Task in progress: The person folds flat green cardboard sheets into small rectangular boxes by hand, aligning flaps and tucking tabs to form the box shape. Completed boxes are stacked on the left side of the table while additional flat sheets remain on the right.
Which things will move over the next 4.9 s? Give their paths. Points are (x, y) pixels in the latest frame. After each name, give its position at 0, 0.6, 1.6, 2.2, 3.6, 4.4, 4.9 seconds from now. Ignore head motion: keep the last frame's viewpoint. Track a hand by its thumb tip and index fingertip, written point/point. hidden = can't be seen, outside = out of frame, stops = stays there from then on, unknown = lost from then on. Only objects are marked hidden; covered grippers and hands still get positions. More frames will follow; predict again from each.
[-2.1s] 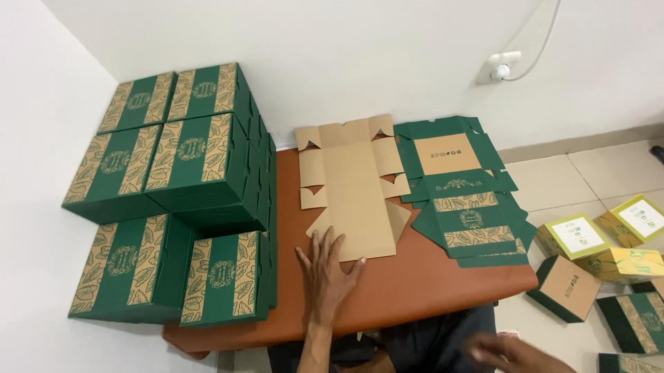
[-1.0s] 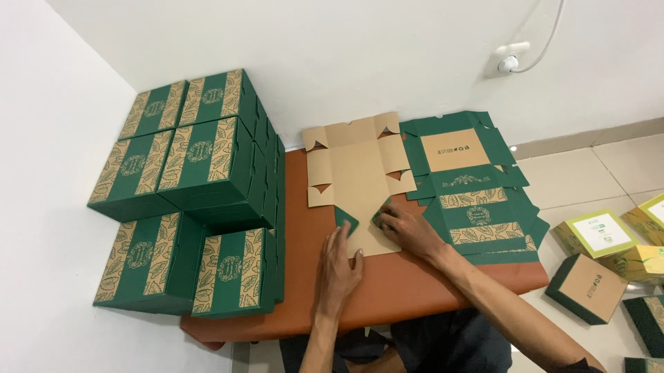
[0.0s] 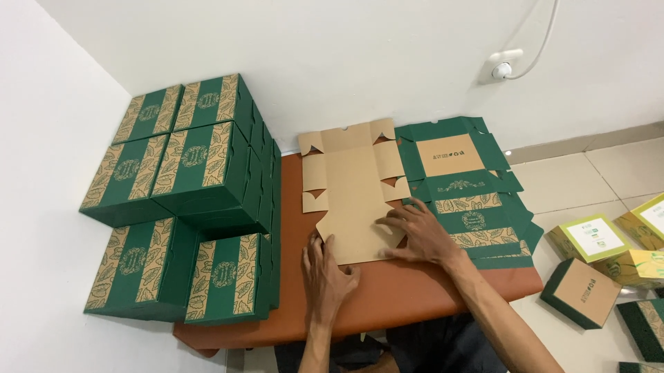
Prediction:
green and brown cardboard box blank: (353, 189) (354, 187) (352, 190) (355, 206) (355, 204) (355, 203) (351, 194)
left hand: (351, 267)/(330, 236) (360, 254)/(350, 259) (367, 266)/(363, 247) (336, 244)/(327, 235) (334, 229)/(330, 226) (327, 231)/(331, 221) (344, 211)/(321, 180)
right hand: (385, 254)/(376, 225) (378, 243)/(383, 233) (378, 236)/(377, 227) (384, 208)/(374, 197) (385, 196)/(397, 207) (411, 212)/(385, 215) (387, 204)/(388, 188)

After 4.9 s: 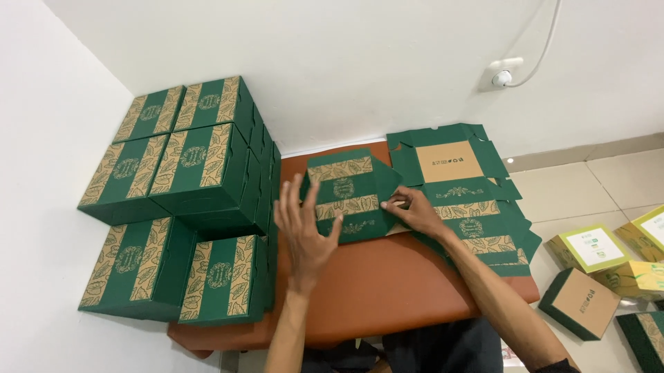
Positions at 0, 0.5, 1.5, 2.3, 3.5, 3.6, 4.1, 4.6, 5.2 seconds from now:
green and brown cardboard box blank: (350, 197) (347, 202) (351, 204) (355, 211) (339, 226) (339, 230) (345, 221) (351, 213) (349, 199)
left hand: (341, 214)/(319, 182) (352, 242)/(342, 219) (338, 208)/(306, 171) (340, 220)/(344, 217) (332, 232)/(338, 210) (328, 234)/(335, 209) (328, 207)/(344, 202) (338, 203)/(343, 194) (369, 231)/(359, 208)
right hand: (385, 208)/(387, 192) (373, 217)/(384, 197) (379, 208)/(393, 165) (391, 229)/(375, 222) (374, 222)/(370, 207) (373, 219)/(372, 205) (378, 208)/(377, 193) (386, 205)/(383, 179) (372, 201)/(377, 203)

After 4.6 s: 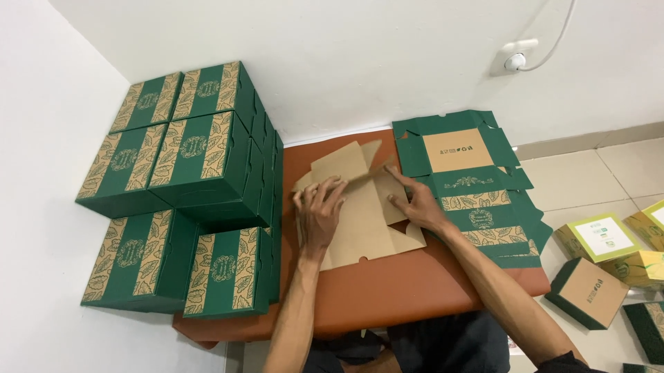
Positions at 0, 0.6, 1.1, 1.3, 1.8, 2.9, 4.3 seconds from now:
green and brown cardboard box blank: (356, 205) (354, 191) (356, 188) (358, 189) (354, 190) (355, 182) (355, 183)
left hand: (343, 195)/(347, 185) (375, 223)/(364, 199) (334, 194)/(328, 184) (339, 194)/(328, 182) (326, 188)/(314, 175) (356, 214)/(345, 187) (337, 210)/(327, 211)
right hand: (392, 196)/(389, 170) (378, 193)/(383, 194) (382, 206)/(378, 206) (383, 208)/(380, 207) (373, 217)/(379, 206) (399, 188)/(386, 185) (373, 216)/(368, 197)

